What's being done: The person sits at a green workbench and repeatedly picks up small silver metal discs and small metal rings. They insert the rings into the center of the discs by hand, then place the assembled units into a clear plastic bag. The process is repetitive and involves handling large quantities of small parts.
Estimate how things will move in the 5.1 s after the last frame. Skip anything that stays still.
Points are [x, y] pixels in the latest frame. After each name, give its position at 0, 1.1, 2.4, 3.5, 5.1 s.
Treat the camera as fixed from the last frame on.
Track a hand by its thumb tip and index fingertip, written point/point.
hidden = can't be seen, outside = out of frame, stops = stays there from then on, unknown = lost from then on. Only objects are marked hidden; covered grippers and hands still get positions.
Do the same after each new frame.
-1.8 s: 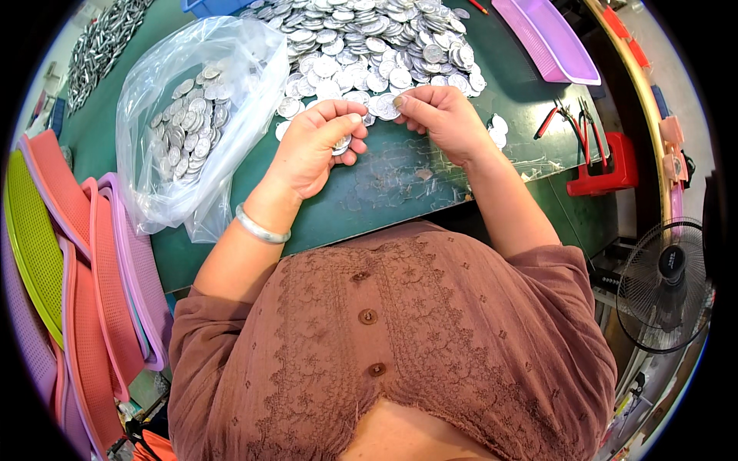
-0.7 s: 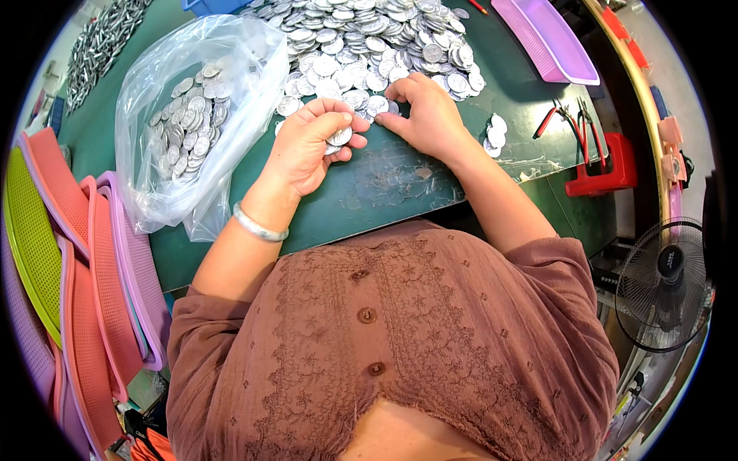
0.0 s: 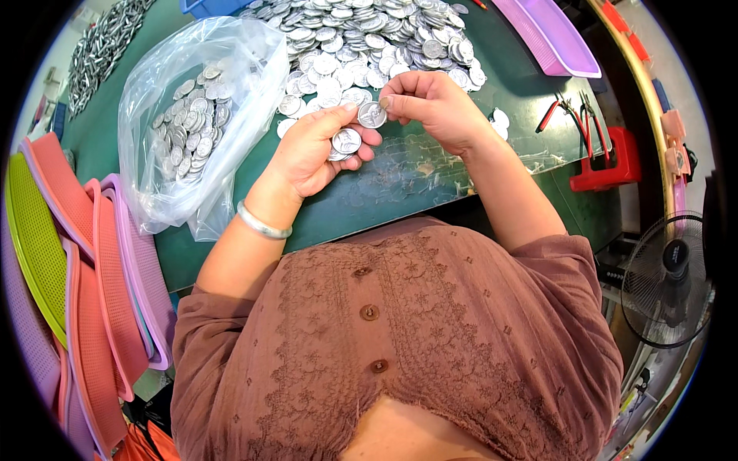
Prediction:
handful of silver discs: [344, 144] [347, 150] [343, 141] [323, 126] [335, 137]
silver metal disc: [371, 114] [372, 121] [349, 134] hidden hidden
silver metal disc: hidden hidden [393, 101] [338, 109] hidden
left hand: [351, 106]/[366, 119] [358, 111]/[371, 126] [338, 98]/[377, 109] [322, 98]/[331, 92] [341, 98]/[361, 113]
right hand: [385, 104]/[382, 106] [382, 108]/[377, 109] [402, 98]/[402, 96] [372, 120]/[375, 98] [365, 89]/[358, 90]

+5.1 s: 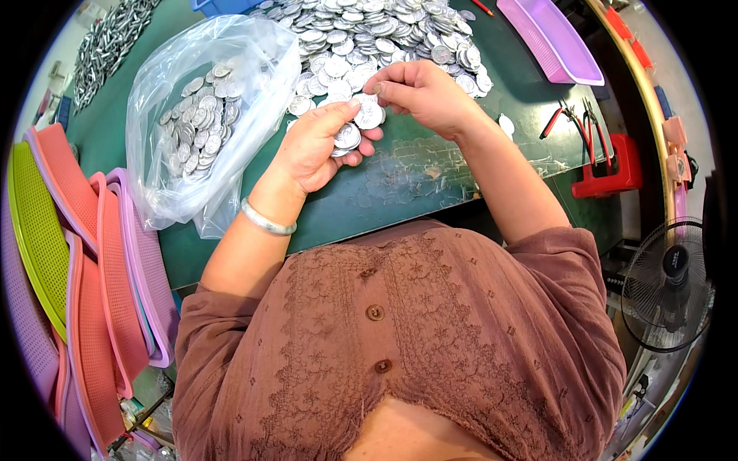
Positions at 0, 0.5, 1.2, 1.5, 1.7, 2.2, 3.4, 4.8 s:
handful of silver discs: [345, 138] [338, 131] [326, 127] [327, 127] [330, 128] [335, 131] [341, 132] [348, 137]
silver metal disc: hidden hidden [357, 113] [359, 107] [362, 105] [367, 102] [361, 101] hidden
left hand: [351, 101]/[371, 115] [339, 97]/[358, 108] [331, 103]/[338, 96] [334, 102]/[340, 95] [340, 101]/[347, 100] [347, 103]/[352, 107] [351, 103]/[355, 104] [358, 108]/[366, 112]
right hand: [375, 92]/[368, 93] [375, 109]/[373, 96] [370, 116]/[368, 101] [370, 113]/[368, 104] [372, 106]/[368, 99] [377, 100]/[370, 92] [389, 88]/[385, 91] [382, 95]/[378, 102]

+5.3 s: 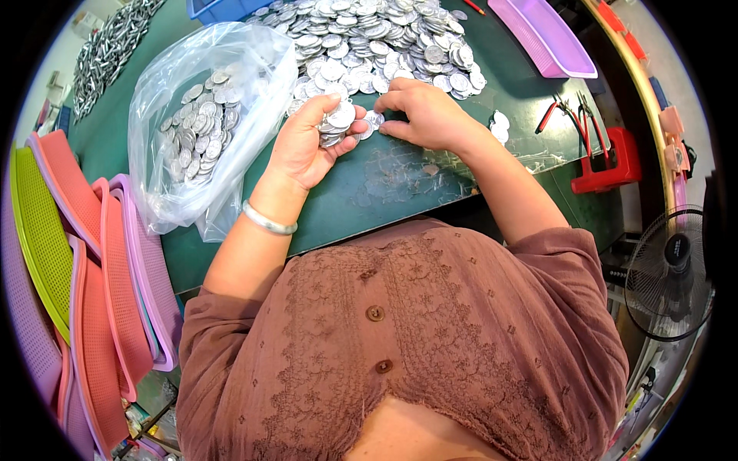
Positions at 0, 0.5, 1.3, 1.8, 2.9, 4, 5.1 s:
handful of silver discs: [333, 127] [336, 125] [339, 127] [341, 128] [334, 126] [367, 131] [348, 126]
silver metal disc: [374, 119] [375, 117] [355, 109] [362, 108] [369, 109] [504, 121] [514, 123]
left hand: [335, 97]/[348, 103] [331, 92]/[341, 98] [341, 96]/[343, 101] [349, 100]/[351, 101] [363, 117]/[365, 107] [373, 142]/[380, 97] [338, 126]/[372, 95]
right hand: [388, 128]/[383, 111] [393, 122]/[388, 111] [372, 117]/[368, 115] [376, 116]/[375, 114] [387, 115]/[385, 109] [516, 119]/[519, 117] [400, 143]/[396, 132]

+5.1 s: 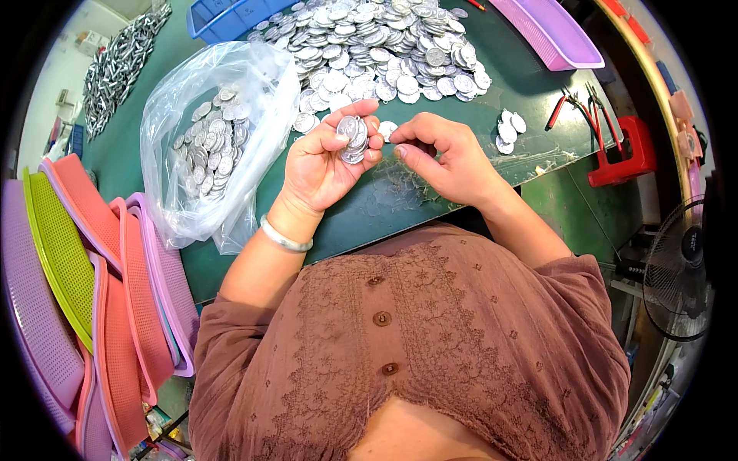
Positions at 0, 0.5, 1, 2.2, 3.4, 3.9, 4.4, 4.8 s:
handful of silver discs: [352, 138] [360, 137] [362, 137] [363, 152] [372, 152] [295, 122] [224, 110] hidden
silver metal disc: hidden hidden hidden hidden hidden [388, 131] [388, 130] [397, 118]
left hand: [341, 139]/[373, 104] [350, 146]/[373, 104] [366, 146]/[374, 100] [365, 128]/[377, 122] [378, 140]/[392, 127] [282, 92]/[294, 95] [240, 98]/[235, 86] [376, 121]/[380, 113]
right hand: [405, 151]/[400, 140] [392, 147]/[395, 133] [386, 144]/[392, 133] [402, 127]/[406, 125] [399, 155]/[402, 145] [410, 125]/[409, 114] [396, 142]/[397, 126] [408, 119]/[406, 119]

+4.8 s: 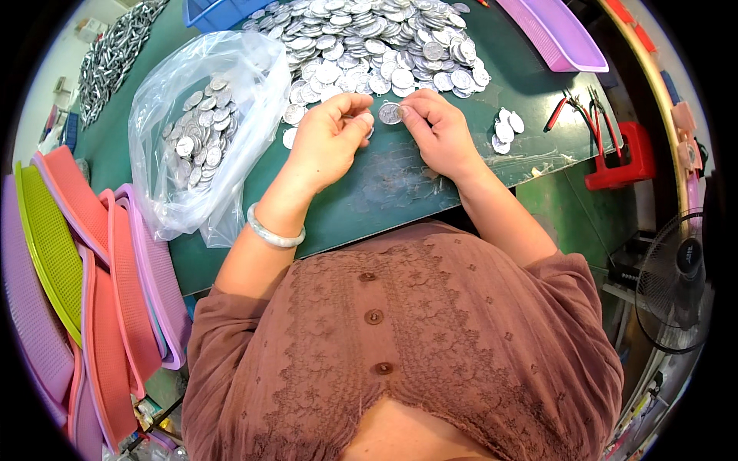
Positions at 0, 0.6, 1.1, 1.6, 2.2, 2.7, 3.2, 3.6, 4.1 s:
silver metal disc: [390, 113] [374, 114] [336, 98] [331, 103] [321, 111] [314, 122] [328, 133] hidden hidden
silver metal disc: [361, 130] [361, 130] [361, 130] [362, 129] [360, 123] [372, 111] [371, 102] stops
left hand: [368, 115]/[373, 107] [359, 112]/[368, 108] [323, 99]/[330, 92] [308, 93]/[337, 81] [316, 93]/[332, 86] [319, 104]/[336, 84] [336, 112]/[355, 92] [345, 112]/[354, 99] [349, 110]/[359, 100]
right hand: [402, 114]/[400, 114] [397, 130]/[391, 119] [385, 139]/[382, 122] [372, 141]/[378, 128] [376, 135]/[383, 128] [386, 111]/[385, 114] [388, 103]/[378, 107] [388, 106]/[378, 99] [389, 107]/[380, 97]

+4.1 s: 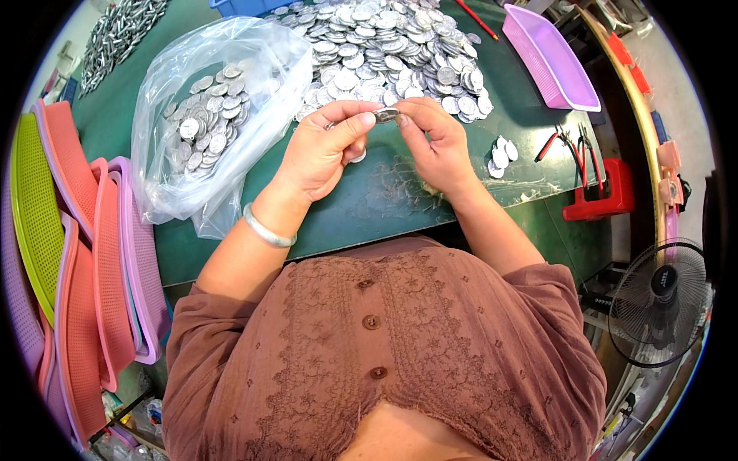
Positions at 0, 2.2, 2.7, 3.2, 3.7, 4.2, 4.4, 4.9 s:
silver metal disc: [386, 114] [382, 121] [382, 123] [376, 121] [343, 106] hidden hidden hidden
silver metal disc: [357, 154] [357, 154] [357, 154] [357, 154] [357, 154] [361, 147] [376, 145] [379, 147]
left hand: [367, 118]/[376, 109] [364, 120]/[378, 117] [361, 120]/[373, 116] [359, 115]/[365, 121] [327, 99]/[335, 102] [333, 101]/[338, 95] [338, 108]/[344, 101] [354, 122]/[358, 114]
right hand: [403, 121]/[396, 111] [398, 132]/[395, 122] [397, 130]/[388, 132] [394, 129]/[382, 130] [366, 162]/[367, 138] [360, 159]/[364, 138] [380, 157]/[382, 135] [382, 153]/[390, 139]

